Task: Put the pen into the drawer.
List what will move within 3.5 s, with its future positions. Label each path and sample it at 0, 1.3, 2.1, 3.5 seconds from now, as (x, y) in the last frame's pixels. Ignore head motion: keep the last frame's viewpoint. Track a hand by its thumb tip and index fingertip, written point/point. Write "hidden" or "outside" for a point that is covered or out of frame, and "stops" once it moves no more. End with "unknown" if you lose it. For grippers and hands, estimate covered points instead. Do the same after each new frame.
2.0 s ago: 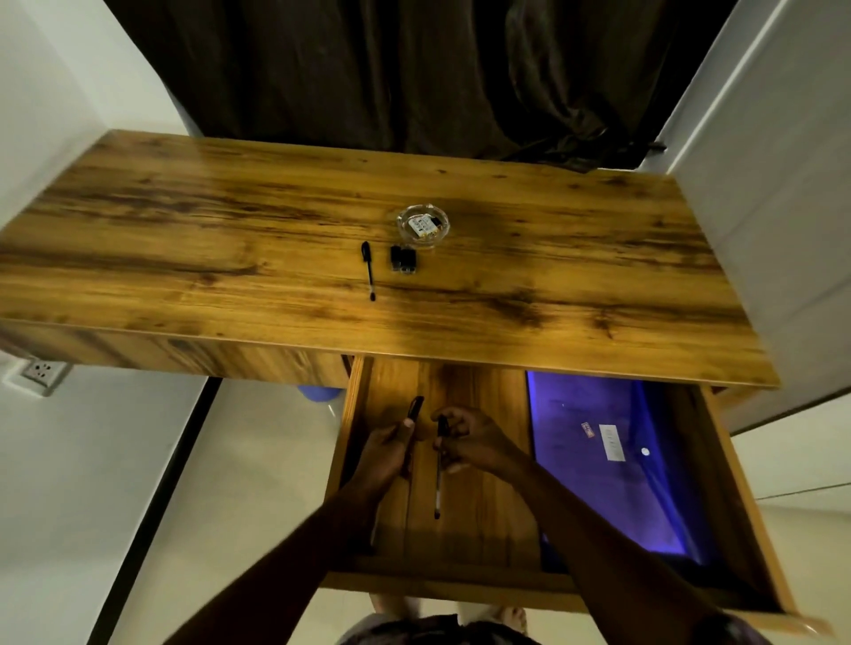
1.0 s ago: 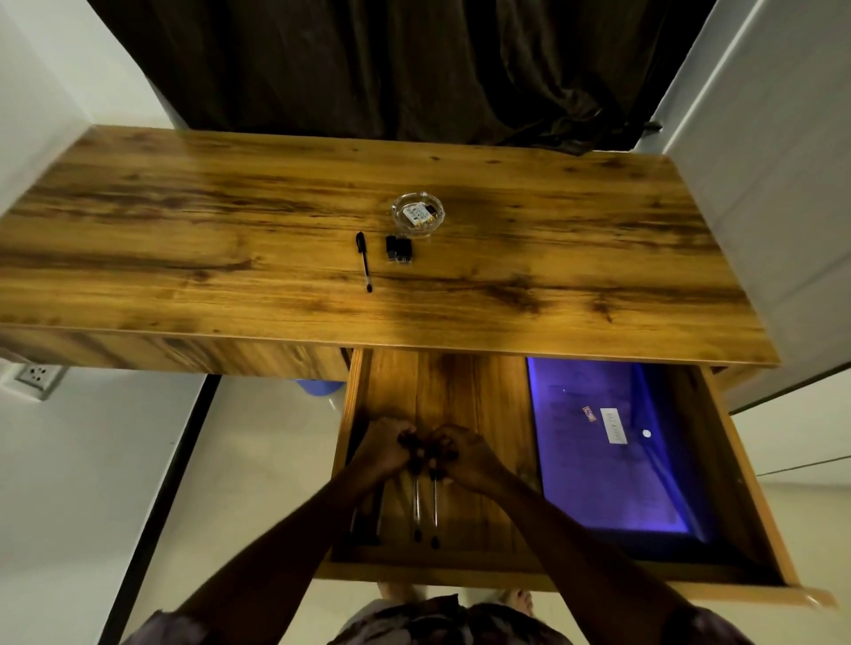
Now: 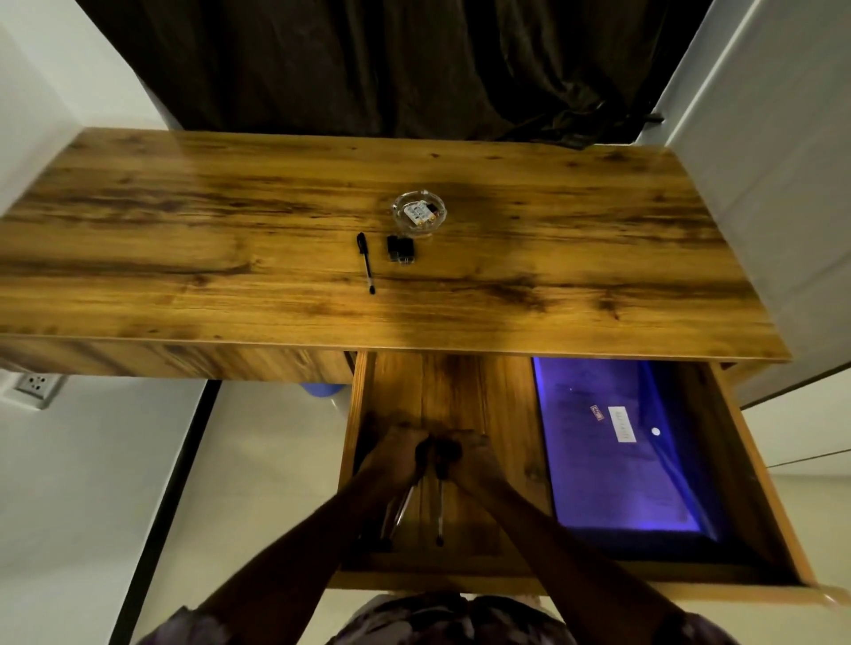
left hand: (426, 450)/(427, 444) (415, 437)/(418, 435) (414, 434)/(420, 431) (409, 445)/(406, 446)

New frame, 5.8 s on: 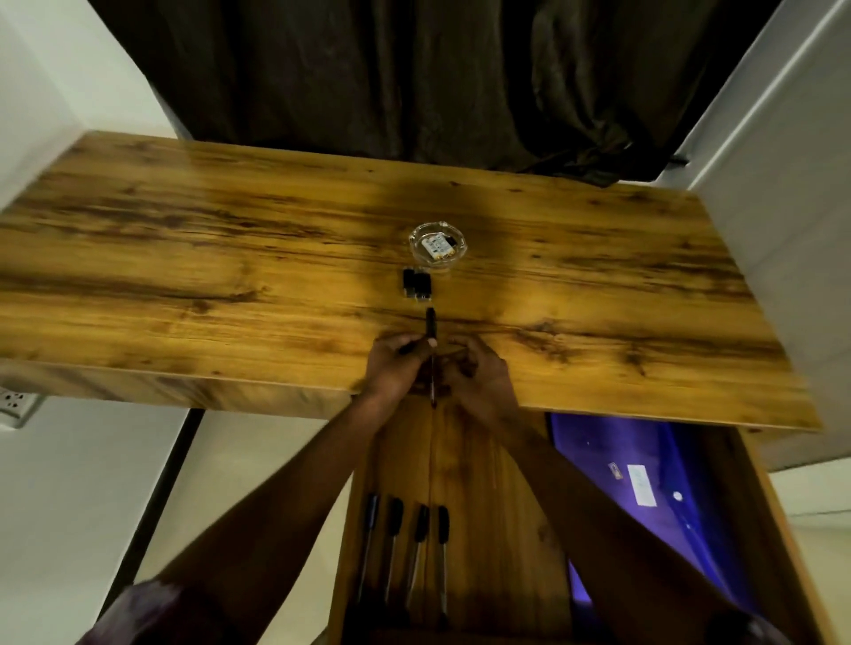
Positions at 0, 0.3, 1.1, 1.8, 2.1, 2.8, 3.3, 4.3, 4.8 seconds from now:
black-capped pen: (432, 356) (461, 462) (473, 565) (467, 574) (463, 574) (465, 563) stops
slim black USB drive: (408, 282) (408, 282) (408, 282) (408, 282) (408, 282) (408, 282) (408, 282) (410, 297) (426, 405)
wide black USB adapter: (423, 286) (423, 286) (423, 286) (423, 286) (423, 286) (423, 286) (418, 290) (453, 339) (453, 403)
left hand: (434, 341)/(431, 343) (463, 438)/(471, 440) (465, 528)/(452, 494) (455, 530)/(453, 502) (457, 527)/(454, 491) (406, 352)/(408, 345) (394, 314)/(392, 287) (417, 317)/(416, 277) (430, 438)/(430, 383)

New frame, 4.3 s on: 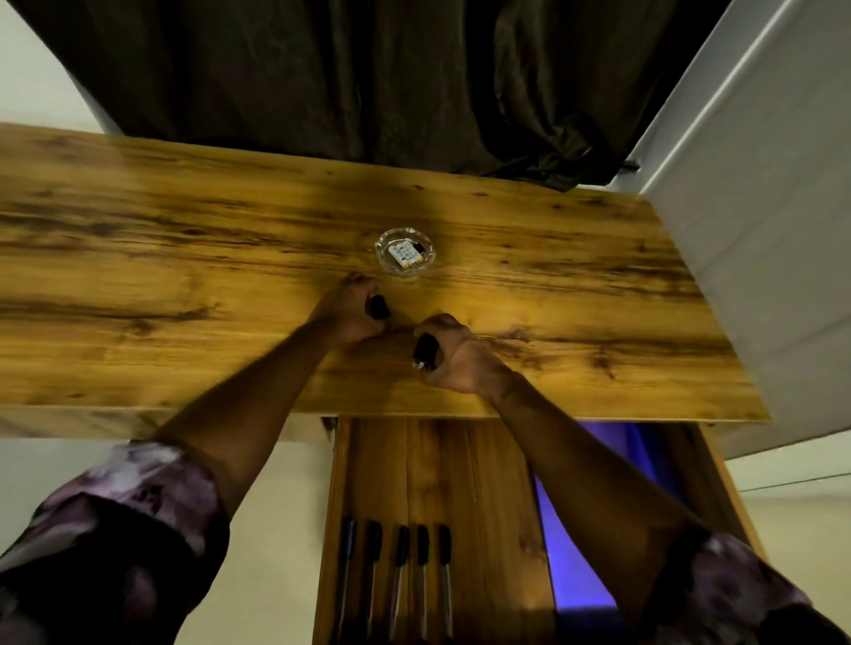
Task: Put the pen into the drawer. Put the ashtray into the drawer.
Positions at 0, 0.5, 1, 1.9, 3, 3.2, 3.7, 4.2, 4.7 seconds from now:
slim black USB drive: (378, 307) (401, 424) (393, 496) hidden hidden hidden (378, 455) stops
wide black USB adapter: (425, 351) (429, 419) (441, 491) (410, 461) stops
left hand: (387, 329)/(383, 287) (407, 459)/(404, 401) (406, 524)/(412, 463) (397, 469)/(398, 433) (403, 499)/(393, 469) (400, 501)/(395, 455) (403, 412)/(397, 401) (391, 342)/(386, 335) (380, 351)/(377, 335)
right hand: (422, 380)/(416, 336) (425, 454)/(414, 393) (428, 526)/(422, 458) (411, 483)/(407, 418) (409, 482)/(401, 448) (410, 483)/(400, 450) (430, 373)/(431, 372) (398, 277)/(421, 229) (379, 273)/(411, 222)

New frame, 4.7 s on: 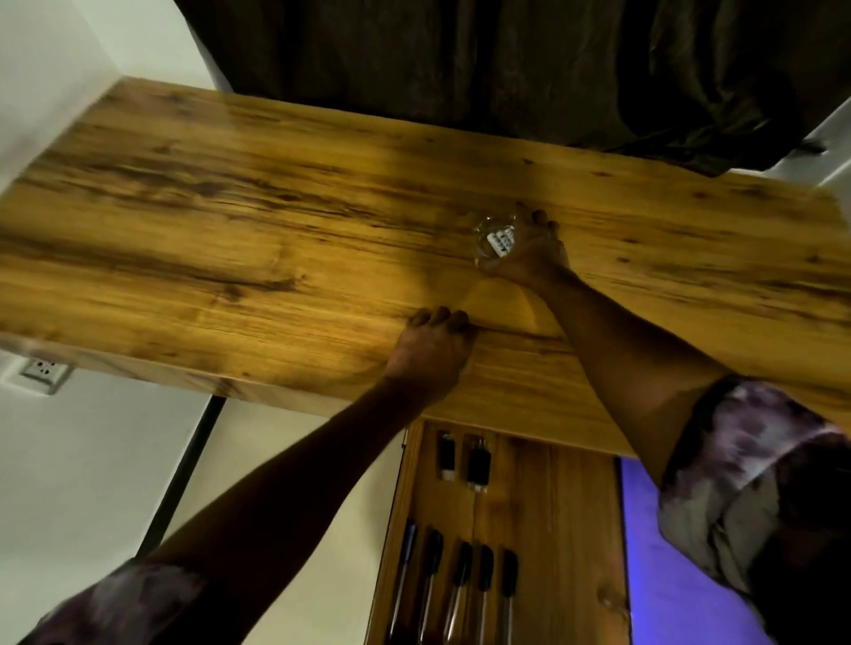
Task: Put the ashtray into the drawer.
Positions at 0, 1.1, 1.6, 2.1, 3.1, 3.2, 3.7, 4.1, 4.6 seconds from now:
glass ashtray: (501, 239) (584, 504) (579, 521) stops
left hand: (469, 351)/(467, 332) (493, 529)/(480, 509) (433, 521)/(433, 474) (434, 511)/(420, 454) (433, 527)/(424, 464) (431, 544)/(419, 478) outside/(467, 634) outside outside
right hand: (476, 262)/(520, 205) (572, 557)/(597, 456) (562, 563)/(588, 484) (551, 545)/(582, 485) (589, 607)/(623, 511) (601, 606)/(628, 523) outside outside outside

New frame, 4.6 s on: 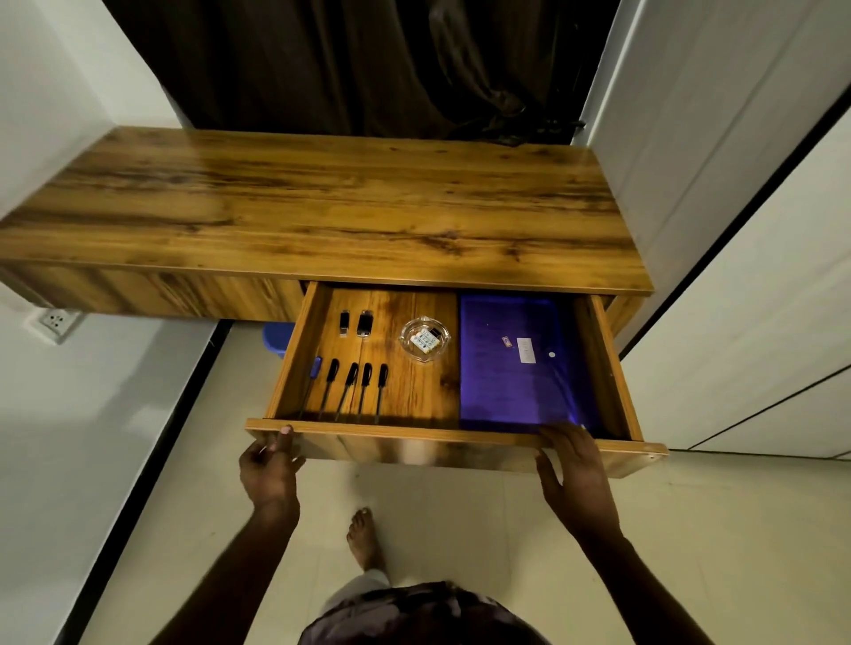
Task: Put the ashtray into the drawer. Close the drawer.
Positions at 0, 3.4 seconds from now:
wooden drawer: (457, 366) (461, 318)
left hand: (290, 429)/(268, 439) (341, 301)/(345, 310)
right hand: (542, 457)/(547, 432) (529, 301)/(526, 308)

